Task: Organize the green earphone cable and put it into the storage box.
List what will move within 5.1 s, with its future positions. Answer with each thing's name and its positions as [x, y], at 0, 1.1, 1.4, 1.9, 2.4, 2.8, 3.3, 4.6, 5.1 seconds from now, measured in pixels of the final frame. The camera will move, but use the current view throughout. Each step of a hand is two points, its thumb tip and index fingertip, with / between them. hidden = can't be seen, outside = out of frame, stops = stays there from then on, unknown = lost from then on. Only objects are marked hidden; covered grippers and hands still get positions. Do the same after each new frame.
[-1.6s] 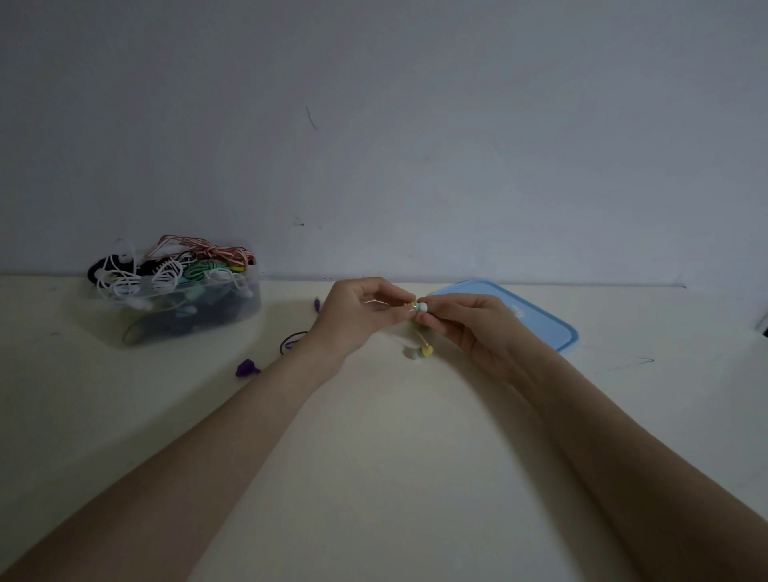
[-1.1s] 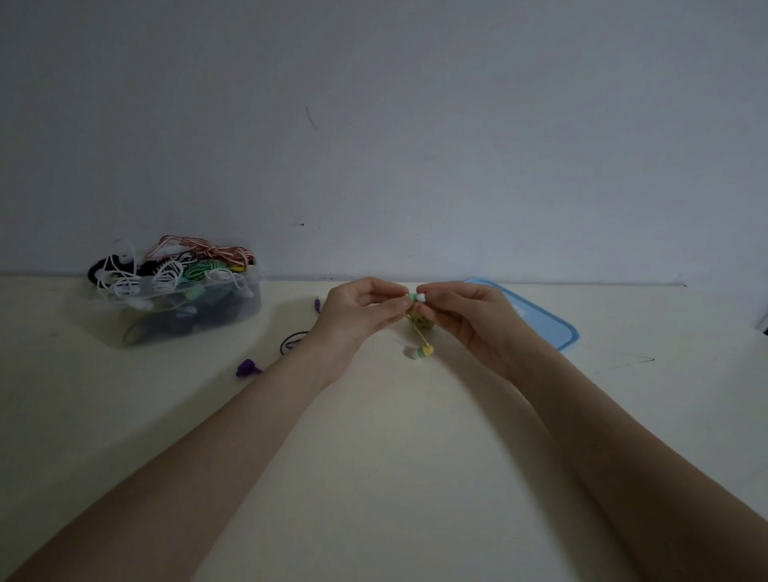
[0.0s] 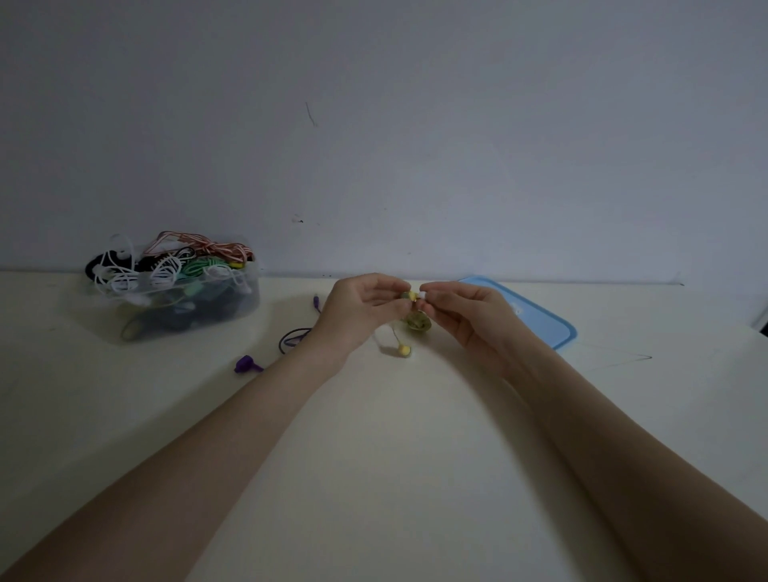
yellow-green earphones: [416, 322] [417, 322] [417, 323] [416, 323] [416, 324] [416, 328] [411, 326] [406, 315] [227, 220]
left hand: [411, 306]/[410, 290] [409, 298]/[417, 297] [409, 302]/[414, 303] [411, 310]/[417, 304] [408, 307]/[417, 304] [415, 318]/[427, 310] [400, 307]/[408, 301] [392, 298]/[390, 294] [197, 211]/[197, 204]
right hand: [427, 296]/[419, 290] [430, 296]/[419, 291] [431, 300]/[422, 291] [429, 305]/[418, 303] [428, 305]/[418, 303] [429, 317]/[417, 319] [423, 305]/[416, 301] [400, 321]/[395, 312] [206, 228]/[209, 204]

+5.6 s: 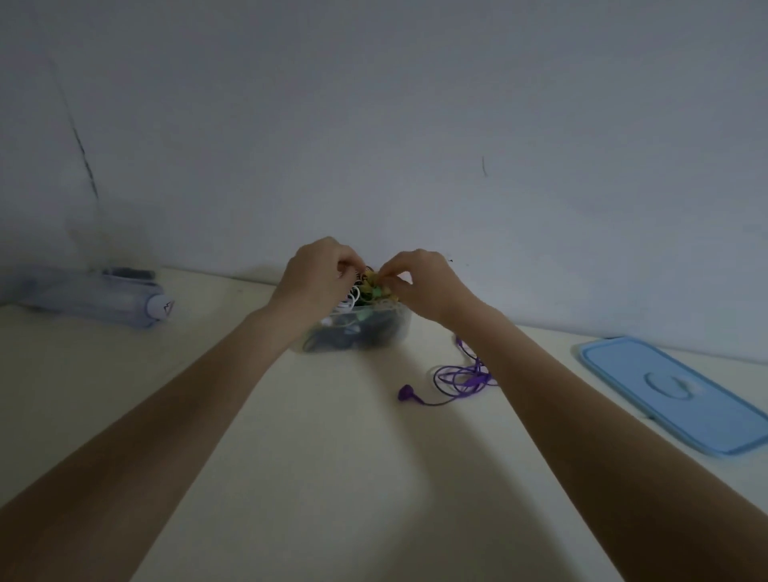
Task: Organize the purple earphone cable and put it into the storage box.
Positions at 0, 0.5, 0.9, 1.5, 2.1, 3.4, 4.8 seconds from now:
purple earphones: [461, 380] [485, 395] [627, 430] [648, 423] [631, 410] [622, 411] [628, 416]
left hand: [350, 262]/[364, 265] [426, 388]/[420, 382] [553, 354]/[558, 347] [588, 378]/[594, 369] [563, 368]/[575, 355] [574, 367]/[571, 359] [566, 367]/[572, 358]
right hand: [387, 274]/[375, 275] [493, 384]/[484, 366] [583, 384]/[572, 371] [703, 379]/[676, 374] [586, 367]/[585, 361] [591, 360]/[585, 357] [588, 366]/[589, 363]

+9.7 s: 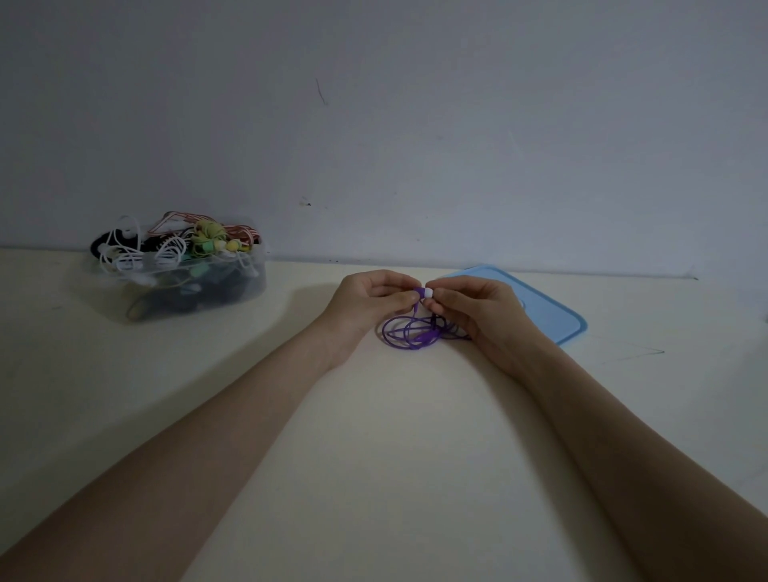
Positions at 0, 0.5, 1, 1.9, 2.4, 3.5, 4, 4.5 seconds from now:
small white ear tip: [428, 293] [424, 297] [425, 294] [392, 286] hidden hidden hidden hidden
left hand: [415, 297]/[419, 287] [419, 303]/[427, 281] [421, 306]/[429, 288] [396, 303]/[395, 288] [383, 295]/[396, 279] [425, 306]/[425, 300] [427, 301]/[427, 288] [426, 304]/[426, 284]
right hand: [434, 295]/[427, 287] [459, 276]/[452, 281] [515, 289]/[505, 287] [432, 301]/[421, 299] [439, 293]/[427, 293] [438, 294]/[431, 291] [431, 288]/[430, 285] [432, 290]/[425, 287]

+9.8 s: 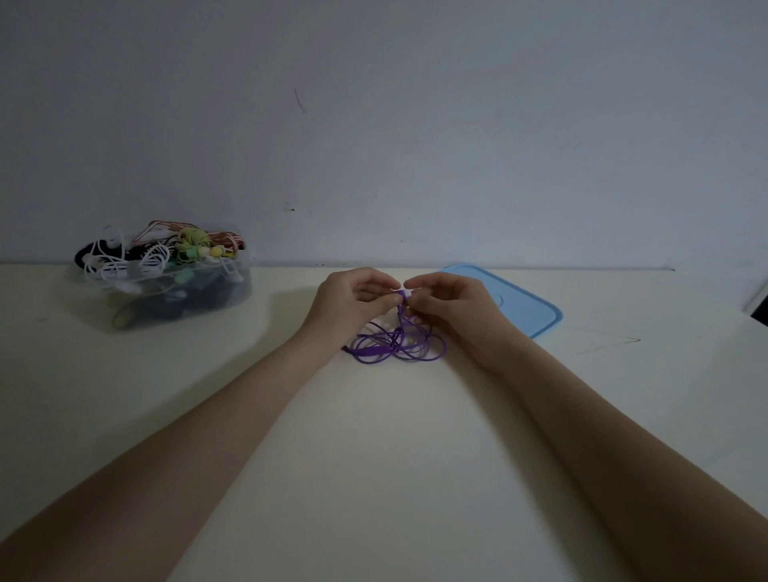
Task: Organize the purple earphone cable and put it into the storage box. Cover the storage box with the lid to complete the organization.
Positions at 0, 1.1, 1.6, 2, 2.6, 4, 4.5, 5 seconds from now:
purple earphones: [395, 338] [374, 339] [237, 204] [129, 213] [276, 231] [292, 222] [292, 222] hidden
blue plastic lid: [503, 300] [503, 300] [503, 300] [503, 300] [503, 300] [503, 300] [497, 304] [335, 286]
clear plastic storage box: [172, 289] [172, 289] [172, 289] [172, 289] [277, 278] [239, 276] stops
left hand: [401, 298]/[401, 287] [344, 323]/[368, 317] [232, 197]/[246, 193] [122, 207]/[143, 211] [266, 231]/[285, 218] [274, 193]/[293, 186] [337, 265]/[357, 260] [284, 239]/[280, 240]
right hand: [408, 300]/[404, 290] [394, 361]/[387, 303] [308, 192]/[283, 191] [185, 204]/[177, 204] [323, 225]/[317, 231] [386, 218]/[389, 236] [461, 300]/[462, 283] [327, 226]/[343, 222]

